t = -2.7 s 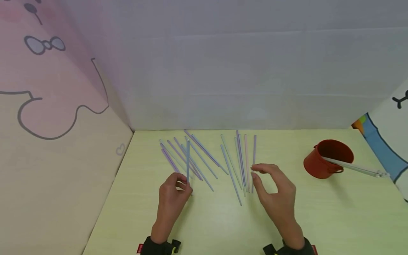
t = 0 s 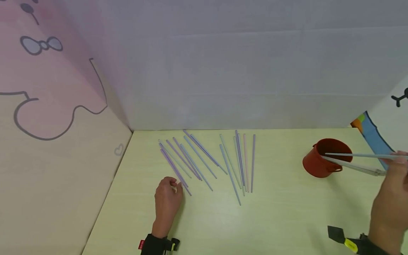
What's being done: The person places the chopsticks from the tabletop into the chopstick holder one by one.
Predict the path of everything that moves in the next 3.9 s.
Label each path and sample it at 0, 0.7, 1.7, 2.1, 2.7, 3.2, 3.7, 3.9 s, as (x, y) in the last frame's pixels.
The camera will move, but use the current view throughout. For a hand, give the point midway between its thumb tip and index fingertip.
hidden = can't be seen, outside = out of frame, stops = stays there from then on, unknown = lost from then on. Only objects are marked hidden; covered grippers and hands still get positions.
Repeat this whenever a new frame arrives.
light blue chopstick: (367, 155) (373, 161) (354, 165) stops
purple chopstick: (176, 172) (176, 172) (175, 173) (165, 172) (158, 173) (165, 161) (188, 157) (200, 158)
left hand: (178, 184) (178, 185) (177, 183) (165, 191) (158, 195) (165, 186) (185, 183) (192, 182)
right hand: (402, 153) (389, 156) (381, 167) (344, 168) (323, 171) (307, 167) (287, 167) (278, 166)

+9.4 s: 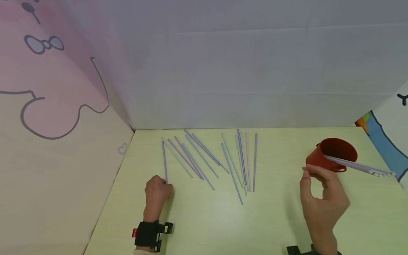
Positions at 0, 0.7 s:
purple chopstick: (165, 164) (171, 157)
right hand: (307, 170) (293, 170)

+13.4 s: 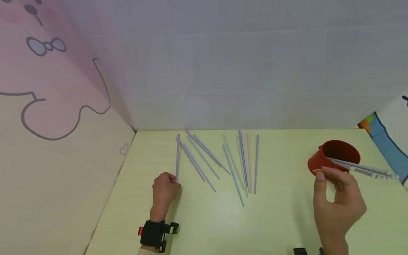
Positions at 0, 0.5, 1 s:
purple chopstick: (178, 159) (187, 156) hidden
right hand: (322, 172) (304, 172) unknown

